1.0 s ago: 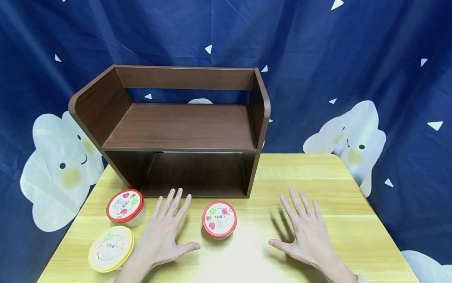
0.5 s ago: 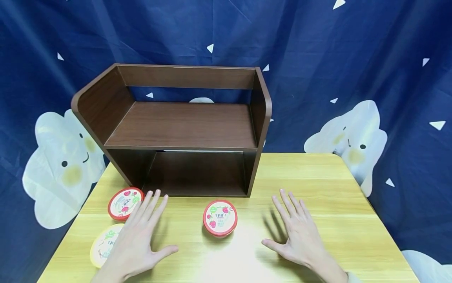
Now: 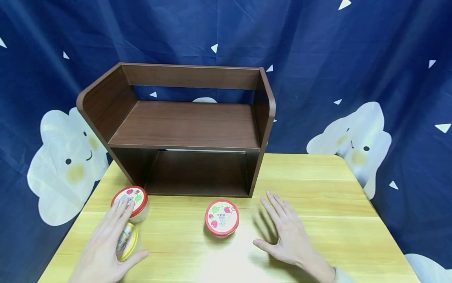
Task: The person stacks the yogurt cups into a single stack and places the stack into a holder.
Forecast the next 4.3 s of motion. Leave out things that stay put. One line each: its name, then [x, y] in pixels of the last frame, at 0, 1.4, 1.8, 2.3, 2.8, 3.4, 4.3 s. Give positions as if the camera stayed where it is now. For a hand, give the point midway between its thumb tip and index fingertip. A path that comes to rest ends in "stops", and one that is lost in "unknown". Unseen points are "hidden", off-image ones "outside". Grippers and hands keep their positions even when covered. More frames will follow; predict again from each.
yogurt cup with yellow lid: [128, 241] [128, 241] [128, 241] [114, 245] [114, 246] [125, 239] [151, 221]
left hand: [140, 227] [98, 253] [102, 249] [107, 248] [108, 249] [120, 242] [149, 225]
right hand: [256, 221] [231, 220] [229, 220] stops

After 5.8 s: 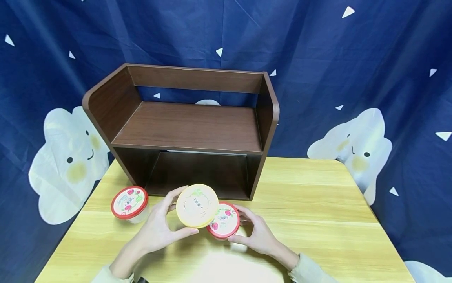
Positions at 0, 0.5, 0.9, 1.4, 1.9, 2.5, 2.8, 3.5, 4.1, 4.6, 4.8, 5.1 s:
yogurt cup with yellow lid: [197, 207] [208, 204] [215, 207] [221, 210] [223, 209] stops
strawberry yogurt cup with red lid: [225, 222] [226, 224] [228, 230] [225, 234] stops
left hand: [191, 210] [202, 207] [209, 209] [216, 212] [218, 211] [219, 210] [219, 210] [198, 208] [171, 205] [149, 202] [140, 200] [124, 200]

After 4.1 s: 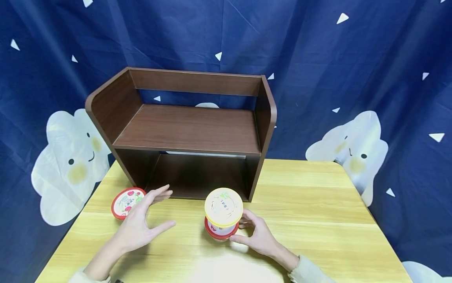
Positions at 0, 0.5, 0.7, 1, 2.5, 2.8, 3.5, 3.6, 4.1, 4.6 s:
left hand: [171, 205] [149, 202] [141, 201] [124, 200] [113, 210] [116, 211] stops

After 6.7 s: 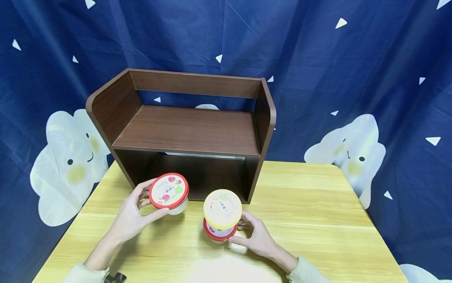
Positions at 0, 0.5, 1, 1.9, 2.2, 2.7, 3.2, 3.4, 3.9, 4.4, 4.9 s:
strawberry yogurt cup with red lid: [169, 193] [174, 186] [185, 184] [214, 191] [219, 193] [222, 195] stops
left hand: [161, 196] [164, 188] [175, 186] [205, 190] [210, 192] [213, 194] [215, 192] [216, 192] [216, 192] [206, 197] [195, 208]

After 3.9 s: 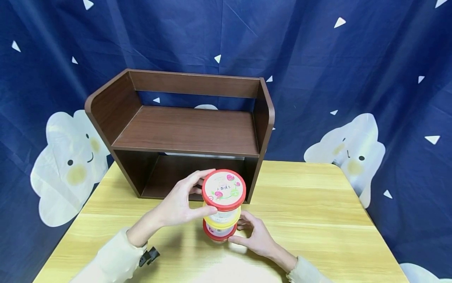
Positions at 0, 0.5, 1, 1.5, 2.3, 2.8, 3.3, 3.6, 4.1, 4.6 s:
left hand: [215, 192] [205, 197] [194, 208] [200, 221] [209, 228] [212, 226] stops
right hand: [228, 229] [228, 229] [227, 228] [227, 228] [227, 228] [228, 228] [228, 228] [228, 228] [243, 215] [260, 192]

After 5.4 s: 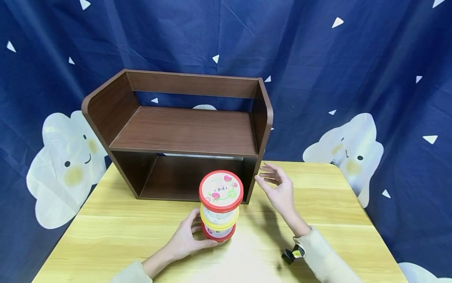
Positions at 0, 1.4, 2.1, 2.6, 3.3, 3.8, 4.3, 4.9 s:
yogurt cup with yellow lid: [220, 223] [220, 223] [220, 223] [216, 221] [206, 210] [200, 196] [193, 182] [185, 161]
strawberry yogurt cup with red lid: [221, 194] [221, 194] [222, 194] [218, 192] [207, 177] [200, 161] [192, 143] [182, 117]
strawberry yogurt cup with red lid: [218, 237] [218, 237] [218, 237] [216, 235] [206, 226] [201, 215] [196, 205] [189, 188]
left hand: [211, 227] [211, 227] [212, 226] [210, 226] [200, 216] [193, 205] [186, 193] [178, 175]

